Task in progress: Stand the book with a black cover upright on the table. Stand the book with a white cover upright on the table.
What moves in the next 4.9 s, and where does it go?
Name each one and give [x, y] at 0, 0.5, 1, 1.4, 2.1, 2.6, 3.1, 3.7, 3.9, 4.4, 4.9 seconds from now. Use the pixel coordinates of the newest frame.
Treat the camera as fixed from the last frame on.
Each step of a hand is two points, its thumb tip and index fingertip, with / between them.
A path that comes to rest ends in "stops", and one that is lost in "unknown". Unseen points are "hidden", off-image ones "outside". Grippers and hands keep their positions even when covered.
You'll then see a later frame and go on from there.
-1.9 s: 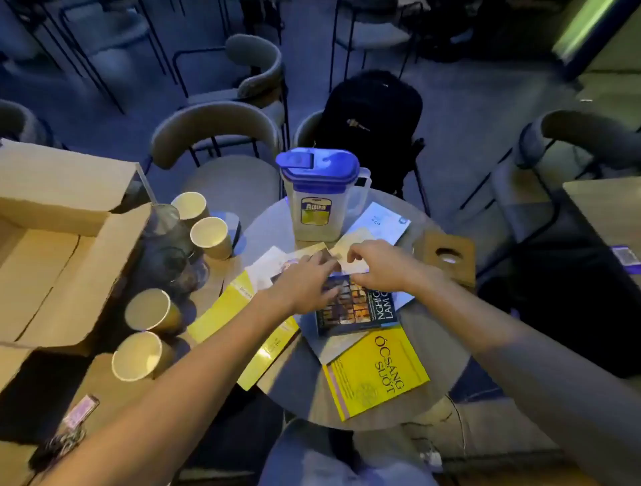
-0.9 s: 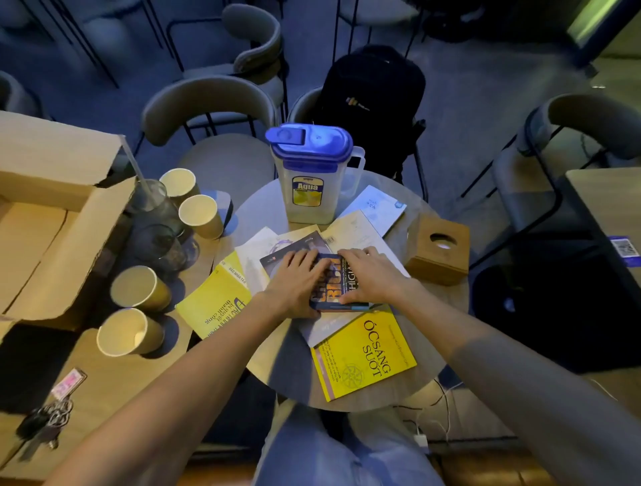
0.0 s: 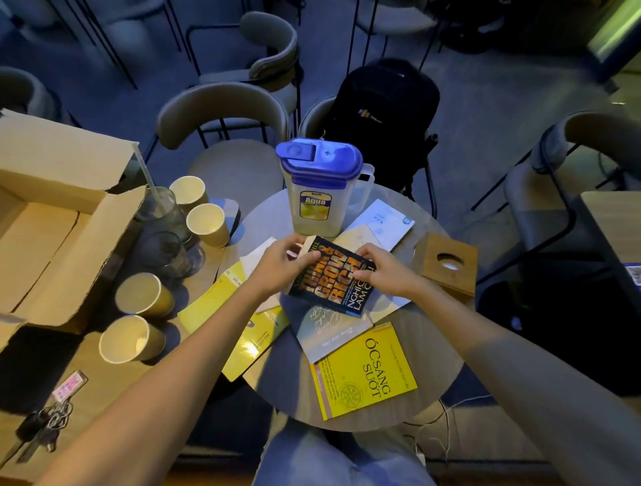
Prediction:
black book with orange lettering: [334, 277] [400, 261] [349, 279] [358, 270] stops
white illustrated paperback: [383, 224] [383, 224] [383, 224] [383, 224] [383, 224] [383, 224] [378, 225] [410, 190] [410, 201] [385, 202] [376, 196]
gray-blue book with white back cover: [340, 321] [340, 321] [340, 321] [368, 274] [358, 291] [344, 308] [346, 323] stops
left hand: [319, 251]/[314, 249] [370, 236]/[356, 239] [306, 258]/[301, 257] [348, 251]/[349, 240] [345, 258]/[344, 253] [355, 248]/[353, 240] [357, 251]/[356, 249] [385, 220]/[376, 226] [393, 216]/[384, 220] [381, 230]/[378, 234] [378, 223]/[370, 217]
right hand: [355, 272]/[356, 262] [362, 287]/[367, 229] [352, 292]/[344, 276] [376, 249]/[383, 238] [381, 265]/[386, 265] [383, 249]/[386, 256] [391, 240]/[386, 238] [433, 195]/[430, 187] [432, 201]/[426, 190] [396, 209]/[388, 194] [381, 207]/[373, 182]

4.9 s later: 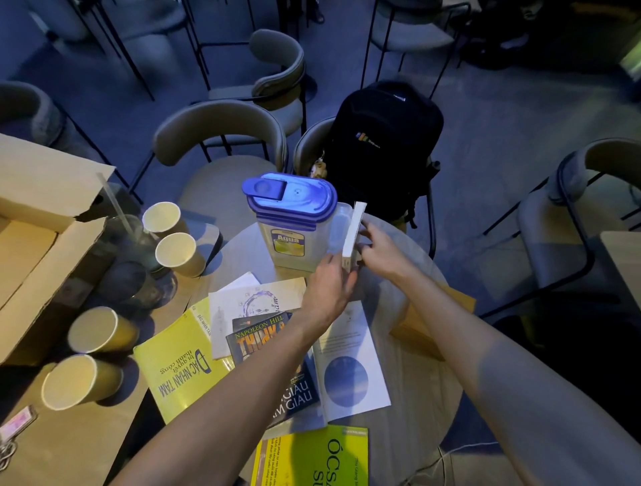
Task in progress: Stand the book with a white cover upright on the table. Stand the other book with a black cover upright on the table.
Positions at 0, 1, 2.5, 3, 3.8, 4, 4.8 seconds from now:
black book with orange lettering: [262, 351] [249, 408] [303, 343] [367, 271] [358, 263] stops
left hand: [355, 267]/[348, 257] [291, 320]/[285, 303] [304, 313]/[300, 302] [365, 286]/[350, 284] [354, 282]/[341, 279] [350, 280]/[339, 278] [331, 273]/[328, 274]
right hand: [361, 247]/[355, 218] [319, 321]/[327, 325] [358, 300]/[351, 284] [393, 265]/[386, 251] [365, 239]/[366, 229] [365, 237]/[366, 229] [374, 241]/[373, 239]

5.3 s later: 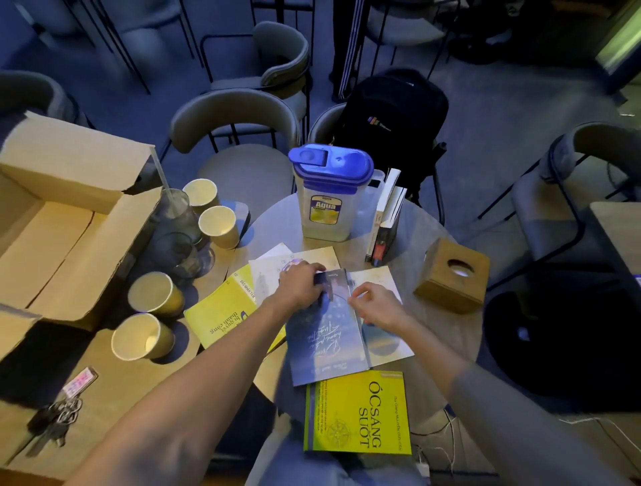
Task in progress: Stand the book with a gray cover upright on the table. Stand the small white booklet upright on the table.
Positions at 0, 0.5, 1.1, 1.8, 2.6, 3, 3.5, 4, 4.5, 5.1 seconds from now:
gray-blue book with white back cover: [335, 326] [334, 326] [344, 304] [354, 291] [415, 237] [407, 214] [405, 204] stops
small white booklet with purple wreath: [280, 269] [280, 269] [280, 269] [280, 269] [280, 269] [280, 269] [280, 269] [280, 269] [280, 269] [300, 280]
left hand: [324, 284]/[323, 270] [320, 289]/[317, 270] [308, 268]/[302, 257] [336, 268]/[343, 253] [401, 258]/[396, 253] [399, 242]/[393, 238] [402, 238]/[391, 233] [384, 245]/[368, 249] [290, 275]/[279, 269] [267, 283]/[252, 267]
right hand: [349, 299]/[355, 299] [342, 301]/[351, 298] [332, 279]/[331, 274] [336, 264]/[346, 259] [438, 221]/[429, 218] [434, 187]/[421, 189] [417, 198]/[413, 165] [426, 183]/[420, 151] [327, 247]/[320, 240] [324, 276]/[334, 259]

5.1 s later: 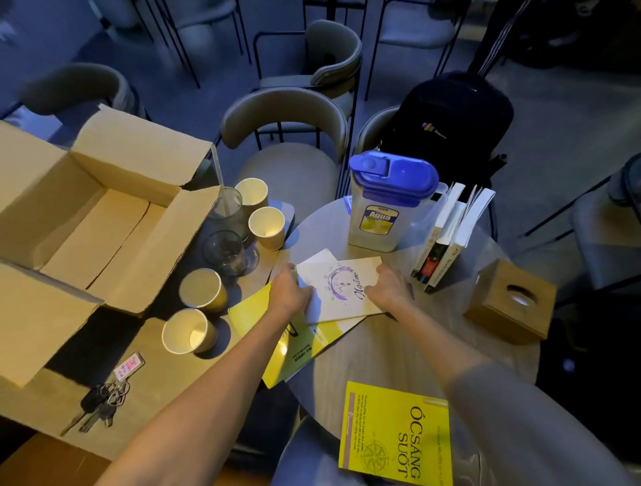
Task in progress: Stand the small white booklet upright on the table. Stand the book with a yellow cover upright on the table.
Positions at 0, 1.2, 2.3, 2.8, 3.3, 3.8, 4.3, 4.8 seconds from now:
small white booklet with purple wreath: [344, 289] [475, 282] [473, 247] [483, 233] [476, 236] stops
yellow Dac Nhan Tam book: [290, 334] [290, 334] [290, 334] [290, 334] [290, 334] [290, 334] [295, 311] [304, 306]
left hand: [311, 289]/[296, 271] [448, 275]/[447, 259] [461, 269]/[451, 271] [467, 267]/[457, 273] [422, 251]/[417, 261] [295, 299]/[295, 294] [286, 300]/[280, 277] [292, 279]/[284, 268]
right hand: [369, 288]/[379, 270] [498, 247]/[488, 247] [481, 218]/[474, 215] [491, 207]/[483, 203] [493, 184]/[493, 171] [328, 288]/[329, 291] [305, 328]/[320, 309] [316, 314]/[322, 302]

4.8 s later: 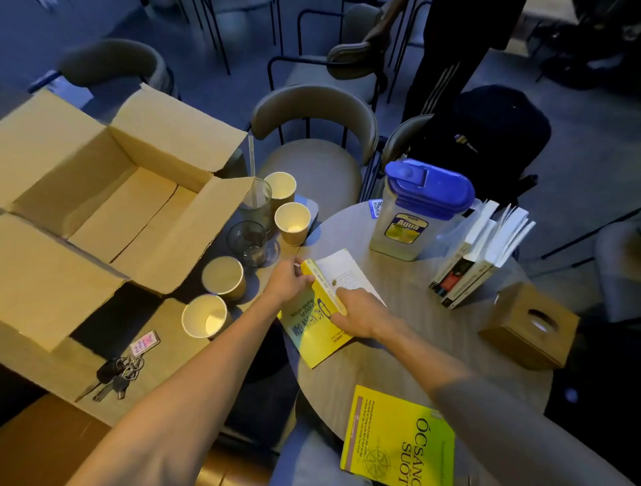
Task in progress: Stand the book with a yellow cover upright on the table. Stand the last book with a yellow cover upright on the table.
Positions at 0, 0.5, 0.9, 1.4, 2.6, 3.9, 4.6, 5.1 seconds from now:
yellow Dac Nhan Tam book: [322, 306] [383, 293] [395, 296] [457, 311] [502, 266] [496, 266] stops
yellow Oc Sang Suot book: [399, 439] [399, 439] [399, 439] [399, 439] [399, 439] [399, 439] [398, 427] [443, 335]
left hand: [312, 277]/[304, 265] [360, 275]/[360, 256] [373, 300]/[377, 285] [439, 324]/[445, 305] [501, 295]/[493, 289] [400, 377]/[399, 367] [383, 406]/[390, 388] [411, 331]/[406, 329]
right hand: [333, 315]/[339, 303] [383, 269]/[381, 265] [425, 294]/[429, 281] [497, 305]/[486, 293] [531, 255]/[524, 239] [461, 371]/[456, 358] [432, 422]/[436, 403] [483, 334]/[480, 322]

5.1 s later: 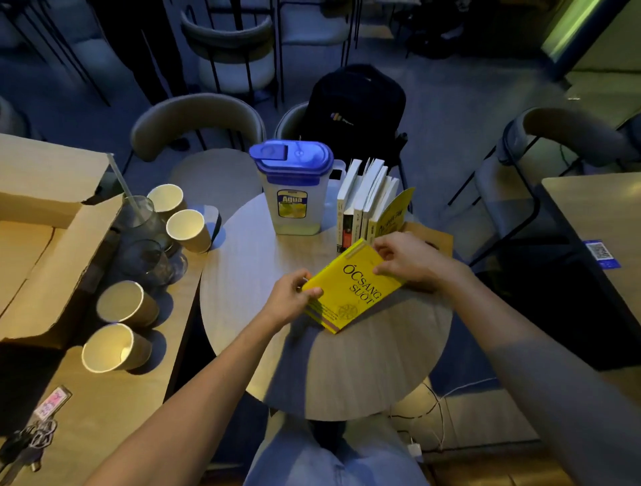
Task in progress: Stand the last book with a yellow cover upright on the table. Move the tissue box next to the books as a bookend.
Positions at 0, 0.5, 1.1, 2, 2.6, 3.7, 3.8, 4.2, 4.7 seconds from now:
yellow Oc Sang Suot book: [351, 286] [383, 241] [386, 221] [385, 214] stops
left hand: [320, 291]/[315, 291] [366, 257]/[368, 254] [389, 241]/[390, 251] [373, 227]/[347, 193] [372, 224]/[351, 185] [354, 230]/[335, 213] [345, 236]/[329, 226] [365, 252]/[366, 255] [395, 259]/[384, 277]
right hand: [373, 271]/[368, 262] [405, 204]/[391, 205] [397, 206]/[385, 200] [386, 185]/[379, 203] [386, 183]/[381, 192] [383, 176]/[377, 191] [391, 177]/[383, 188] [402, 207]/[401, 212] [413, 245]/[428, 231]

